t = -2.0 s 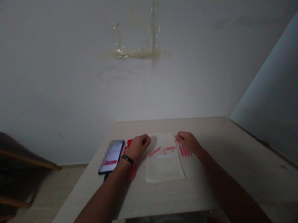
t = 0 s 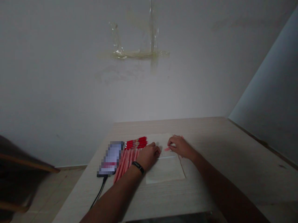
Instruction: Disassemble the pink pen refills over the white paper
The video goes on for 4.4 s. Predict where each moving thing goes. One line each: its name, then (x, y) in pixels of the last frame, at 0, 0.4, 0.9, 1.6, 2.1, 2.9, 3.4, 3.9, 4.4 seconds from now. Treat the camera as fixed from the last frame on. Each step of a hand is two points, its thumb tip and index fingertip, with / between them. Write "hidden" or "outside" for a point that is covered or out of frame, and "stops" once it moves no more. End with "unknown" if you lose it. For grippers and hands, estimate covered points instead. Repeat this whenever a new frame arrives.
left hand: (158, 153)/(160, 155) (158, 153)/(159, 155) (158, 154)/(160, 155) (158, 150)/(160, 151) (160, 151)/(161, 151) (162, 153)/(161, 151) (158, 151)/(155, 149) (155, 153)/(157, 150) (157, 154)/(160, 151)
right hand: (170, 147)/(169, 147) (170, 147)/(170, 147) (169, 148)/(169, 148) (166, 150)/(166, 150) (165, 151)/(165, 151) (164, 152)/(164, 152) (166, 148)/(167, 148) stops

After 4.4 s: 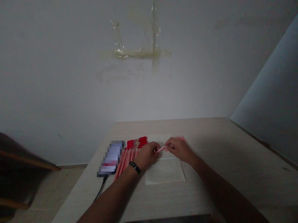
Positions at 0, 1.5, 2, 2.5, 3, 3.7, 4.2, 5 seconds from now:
pink pen barrel: (160, 150) (155, 143) (156, 145) (156, 149) (156, 150) hidden hidden hidden
white pen refill: (166, 159) (166, 159) (166, 159) (166, 159) (166, 159) (166, 158) (165, 149) (164, 148)
left hand: (157, 154)/(160, 151) (157, 146)/(156, 146) (156, 149)/(155, 149) (156, 150)/(155, 148) (158, 149)/(156, 149) (160, 159)/(161, 160) (157, 151)/(161, 153) (157, 150)/(160, 150)
right hand: (167, 148)/(166, 147) (170, 147)/(169, 147) (172, 148)/(172, 149) (175, 153)/(175, 152) (174, 149)/(174, 150) (174, 147)/(170, 146) (176, 142)/(172, 144) (175, 146)/(169, 142)

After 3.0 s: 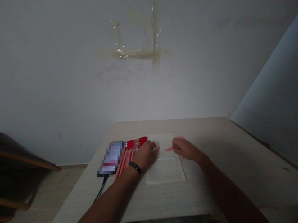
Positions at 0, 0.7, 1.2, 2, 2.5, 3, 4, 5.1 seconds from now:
pink pen tip section: (169, 149) (169, 149) (169, 149) (169, 149) (169, 149) (169, 149) (174, 140) (166, 148)
white pen refill: (166, 159) (166, 158) (165, 149) (164, 148) (165, 148) (161, 147) (162, 145) (160, 150)
left hand: (158, 149)/(157, 149) (160, 159)/(161, 160) (157, 151)/(161, 153) (157, 150)/(160, 150) (156, 150)/(160, 150) (156, 151)/(159, 149) (156, 149)/(156, 150) (156, 152)/(160, 149)
right hand: (175, 149)/(174, 150) (175, 147)/(170, 146) (176, 142)/(173, 144) (175, 146)/(169, 142) (172, 148)/(169, 143) (172, 148)/(172, 147) (174, 140)/(173, 141) (167, 149)/(166, 150)

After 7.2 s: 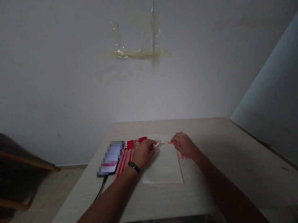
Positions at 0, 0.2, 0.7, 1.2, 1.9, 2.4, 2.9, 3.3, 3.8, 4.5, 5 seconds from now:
pink pen barrel: (156, 146) (157, 147) (157, 148) (157, 148) (157, 149) (157, 149) (158, 150) (161, 149) (159, 147) stops
pink pen tip section: (173, 142) (171, 144) (169, 146) (170, 145) (169, 146) (169, 147) (169, 147) (164, 140) (146, 140) stops
left hand: (153, 150)/(157, 145) (154, 150)/(159, 147) (155, 150)/(160, 148) (155, 150)/(160, 148) (154, 150)/(160, 148) (154, 152)/(160, 149) (155, 152)/(160, 150) (162, 154)/(162, 152) (162, 147)/(160, 147) stops
right hand: (176, 144)/(172, 144) (173, 144)/(171, 145) (169, 145)/(167, 142) (169, 147)/(170, 146) (169, 146)/(171, 148) (169, 145)/(172, 150) (168, 149)/(171, 149) (168, 146)/(168, 145) (169, 157)/(166, 150) (166, 151)/(166, 150) (167, 150)/(166, 150)

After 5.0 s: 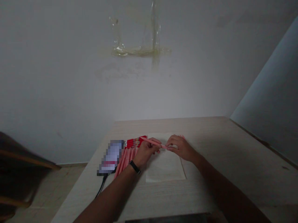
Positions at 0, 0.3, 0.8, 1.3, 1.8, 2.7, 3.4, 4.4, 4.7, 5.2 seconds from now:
pink pen barrel: (160, 145) (161, 145) (164, 145) (162, 148) (162, 147) (162, 149) (168, 140) (163, 143) stops
pink pen tip section: (147, 139) (148, 142) (174, 137) (172, 142) (171, 140) hidden (157, 138) (149, 138) stops
left hand: (162, 146)/(161, 145) (162, 146)/(162, 144) (163, 148)/(161, 148) (158, 160)/(158, 148) (158, 160)/(158, 149) (159, 155)/(157, 146) (162, 147)/(164, 143) (159, 141)/(158, 141) stops
right hand: (167, 149)/(166, 148) (166, 149)/(166, 147) (172, 138)/(171, 140) (164, 146)/(165, 149) (166, 143)/(168, 147) (165, 146)/(165, 148) (169, 141)/(171, 140) (169, 146)/(167, 146) stops

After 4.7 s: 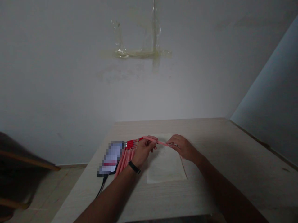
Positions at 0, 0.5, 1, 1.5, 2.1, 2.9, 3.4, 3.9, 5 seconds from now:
pink pen barrel: (162, 143) (163, 144) (163, 145) (162, 148) (174, 145) (194, 151) (193, 151) stops
pink pen tip section: (149, 138) (149, 139) (150, 139) (154, 143) (167, 134) (188, 142) stops
left hand: (158, 142)/(158, 141) (159, 142)/(158, 142) (159, 143)/(159, 143) (163, 148)/(162, 146) (162, 154)/(162, 149) (161, 155)/(162, 152) stops
right hand: (170, 147)/(167, 146) (169, 147)/(167, 147) (169, 148)/(168, 148) (166, 151)/(166, 151) (174, 144)/(175, 146) (198, 149)/(196, 151) unknown

